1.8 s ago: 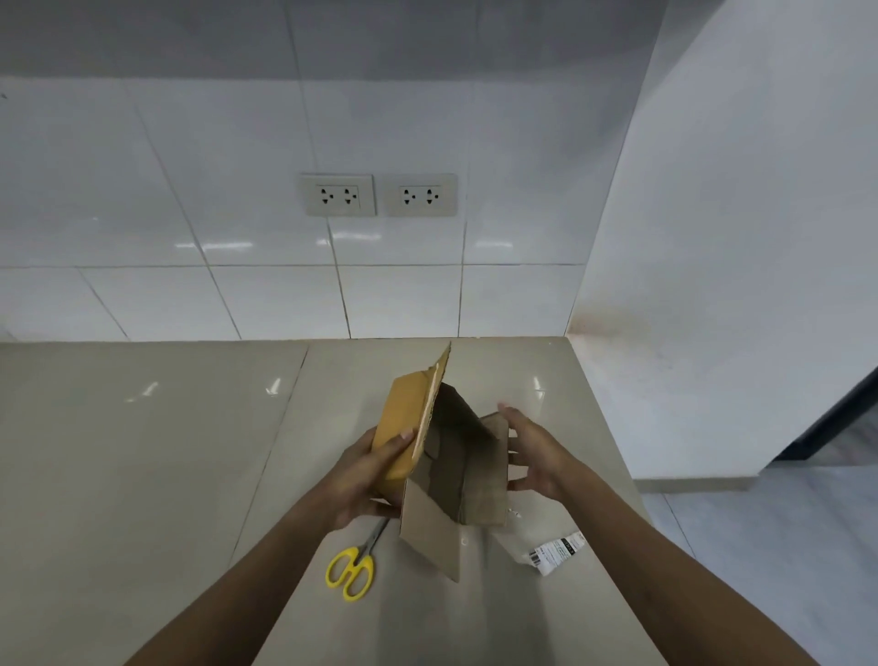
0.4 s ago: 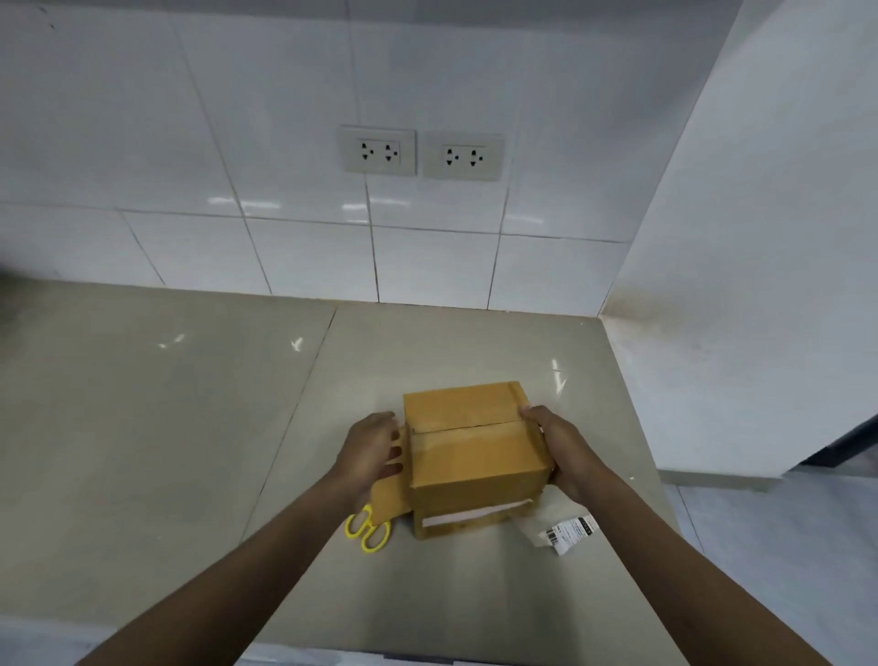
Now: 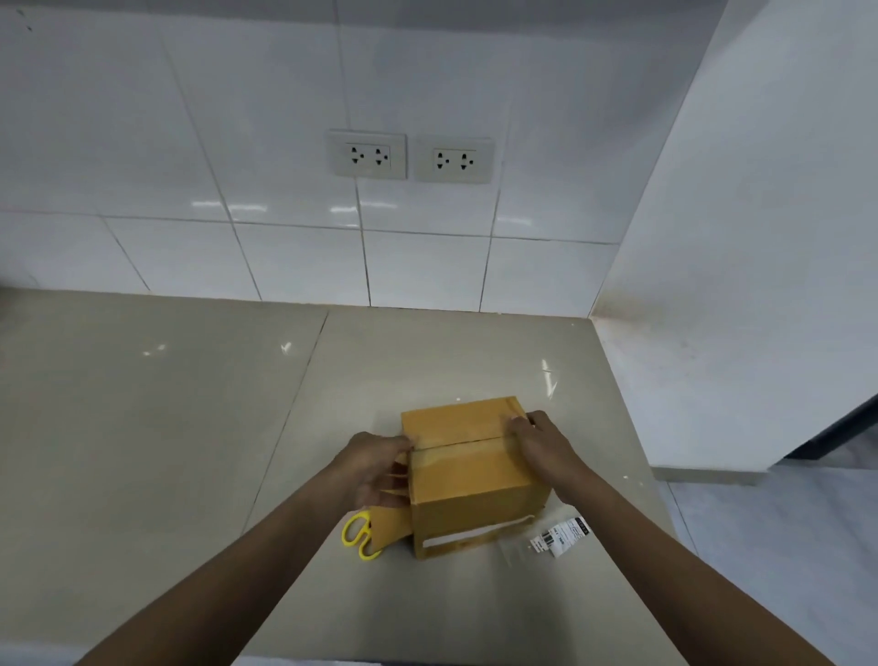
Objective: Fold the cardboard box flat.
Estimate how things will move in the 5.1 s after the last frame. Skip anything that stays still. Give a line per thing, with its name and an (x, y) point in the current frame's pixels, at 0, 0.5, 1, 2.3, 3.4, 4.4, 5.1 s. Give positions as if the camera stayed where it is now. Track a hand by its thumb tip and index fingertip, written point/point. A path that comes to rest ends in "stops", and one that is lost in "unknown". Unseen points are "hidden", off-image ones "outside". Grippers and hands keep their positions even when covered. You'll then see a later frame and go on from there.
strip of clear packing tape: (464, 442) (461, 441) (423, 443) (437, 418) (526, 412) (565, 409) (581, 414)
left hand: (419, 446)/(412, 459) (405, 465)/(420, 462) (409, 454)/(407, 458) (421, 404)/(429, 417) (458, 513)/(433, 431) stops
right hand: (514, 411)/(514, 418) (513, 408)/(516, 420) (418, 449)/(424, 408) (442, 424)/(447, 416) (553, 397)/(531, 400) (570, 425)/(572, 435) (544, 443)/(562, 426)

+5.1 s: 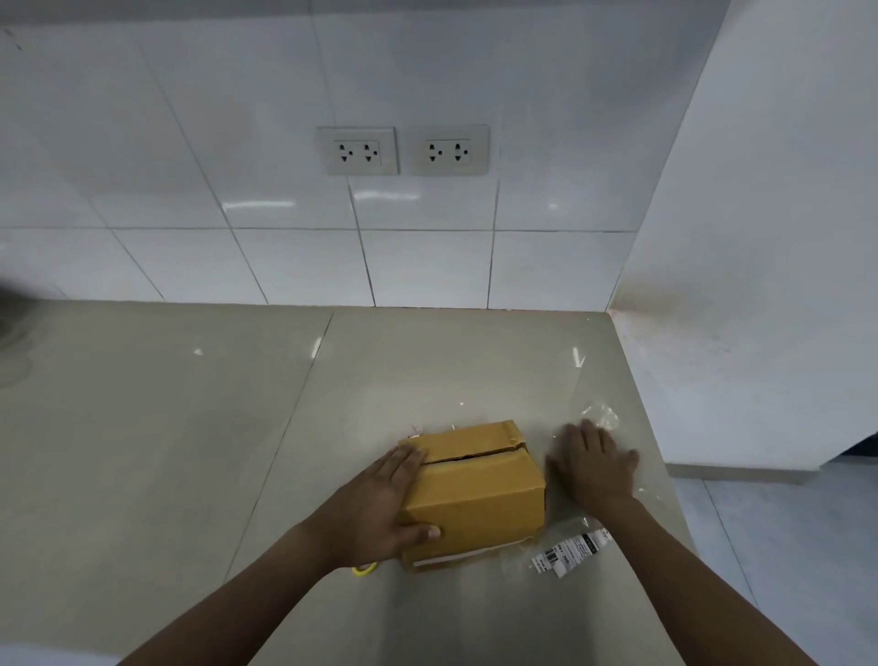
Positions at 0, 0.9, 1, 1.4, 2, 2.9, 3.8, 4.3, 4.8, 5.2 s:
brown cardboard box: (472, 494) (437, 510) (433, 504) (438, 510) (438, 514) (430, 517) (441, 518) (441, 517) (431, 500) (435, 499)
strip of clear packing tape: (593, 419) (575, 431) stops
left hand: (442, 533)/(425, 442) (408, 462)/(398, 436) (412, 467)/(400, 433) (414, 501)/(388, 452) (445, 466)/(399, 424) (380, 470)/(376, 470) (390, 472)/(394, 474) (410, 451)/(404, 418) (397, 386)/(377, 422) (397, 397)/(386, 405)
right hand: (550, 451)/(571, 432) (496, 462)/(507, 441) (493, 450)/(498, 428) (467, 462)/(487, 429) (433, 515)/(478, 443) (440, 504)/(482, 442) (518, 526)/(510, 495) (466, 488)/(474, 478) (487, 570)/(483, 568) (496, 596)/(502, 591)

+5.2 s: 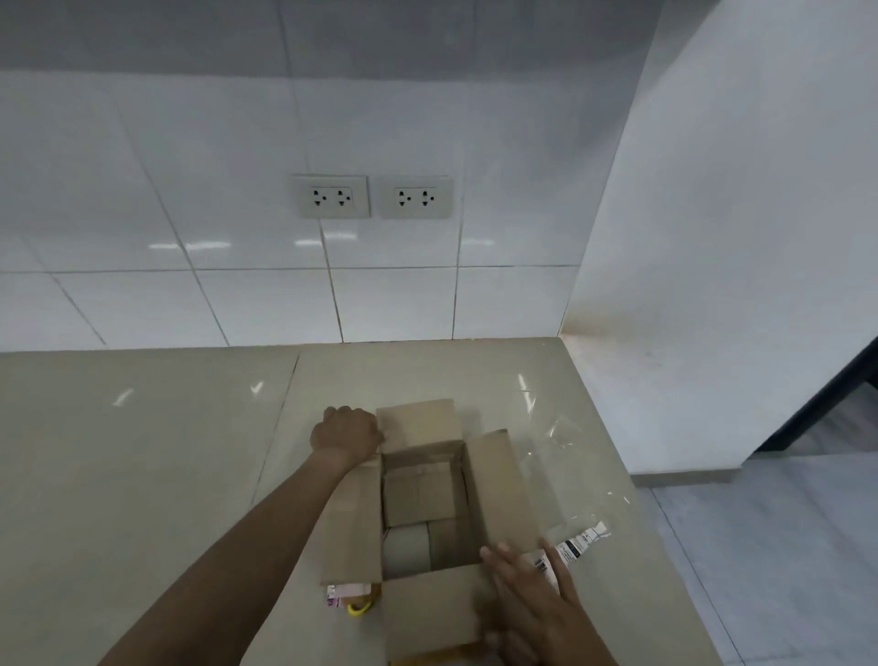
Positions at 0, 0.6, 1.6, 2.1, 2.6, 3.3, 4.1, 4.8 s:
brown cardboard box: (428, 525) (435, 519) (428, 437) (422, 453) (420, 442) (420, 493) (414, 504) (409, 513)
left hand: (381, 428)/(368, 437) (354, 425)/(354, 437) (333, 419)/(354, 393) (319, 501)/(350, 490) (325, 468)/(346, 449) (321, 511)/(352, 495) (421, 423)/(414, 398) (399, 441)/(406, 403)
right hand: (500, 609)/(502, 605) (568, 524)/(555, 522) (521, 431)/(498, 418) (522, 505)/(530, 512) (506, 488)/(507, 499) (492, 566)/(503, 571) (461, 609)/(459, 531) (475, 519)/(480, 461)

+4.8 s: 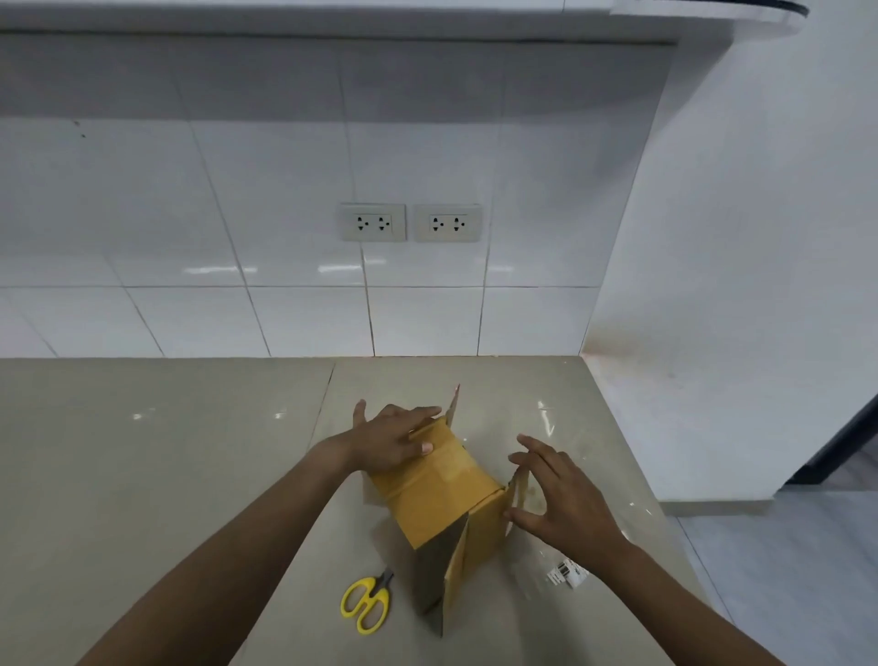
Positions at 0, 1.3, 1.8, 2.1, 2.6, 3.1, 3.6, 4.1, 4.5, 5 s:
brown cardboard box: (442, 505) (438, 505) (449, 501) (446, 501) (444, 513) (445, 516) (462, 492) (495, 521) (503, 512) (485, 547)
left hand: (433, 439)/(439, 407) (429, 439)/(417, 412) (422, 434)/(417, 403) (412, 428)/(417, 418) (404, 436)/(412, 444) (405, 452)/(399, 454) (412, 444)/(394, 430) (434, 488)/(422, 464) (447, 462)/(420, 470) (416, 528)/(393, 538)
right hand: (503, 513)/(507, 461) (498, 489)/(497, 487) (521, 476)/(530, 455) (516, 465)/(516, 457) (503, 486)/(502, 493) (509, 507)/(507, 510) (523, 482)/(529, 491) (573, 504)/(573, 505) (575, 488)/(574, 484) (539, 480)/(535, 479)

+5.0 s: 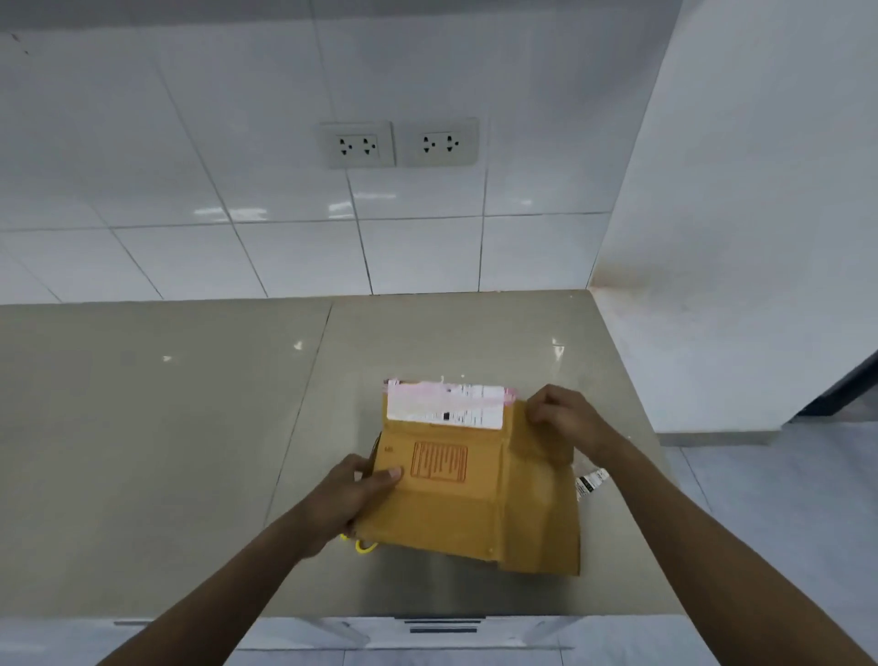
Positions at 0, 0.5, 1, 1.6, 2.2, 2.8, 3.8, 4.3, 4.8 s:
brown cardboard box: (473, 478) (455, 468) (451, 476) (451, 478) (453, 478) (451, 473) (457, 476) (456, 459) (434, 490)
left hand: (403, 461)/(384, 469) (410, 461)/(396, 421) (450, 479)/(428, 439) (440, 469)/(426, 432) (434, 472)/(430, 428) (386, 421)/(354, 423) (406, 443)/(370, 431) (394, 413)/(358, 415) (371, 439)/(345, 443)
right hand: (531, 414)/(526, 414) (464, 467)/(475, 422) (450, 480)/(455, 446) (451, 473)/(454, 439) (453, 476)/(457, 437) (523, 457)/(564, 457) (517, 457)/(564, 469) (535, 432)/(541, 451) (521, 462)/(513, 459)

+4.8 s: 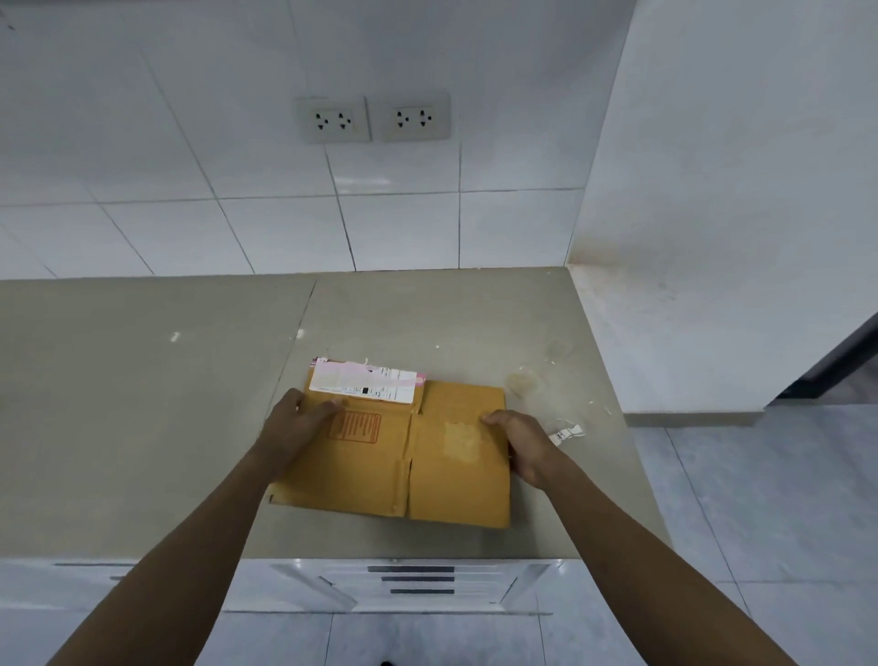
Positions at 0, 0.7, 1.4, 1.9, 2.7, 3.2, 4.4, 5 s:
brown cardboard box: (398, 446) (447, 460) (575, 599) (786, 639) (840, 511) (760, 442) (599, 451) (597, 451)
left hand: (339, 398)/(317, 404) (365, 429)/(354, 423) (471, 541)/(461, 520) (666, 572)/(643, 547) (741, 458)/(718, 455) (684, 416)/(677, 413) (583, 455)/(569, 440) (583, 452)/(574, 436)
right hand: (480, 420)/(475, 419) (529, 424)/(538, 413) (700, 585)/(714, 558) outside outside (813, 427)/(813, 423) (622, 448)/(621, 438) (621, 449)/(620, 440)

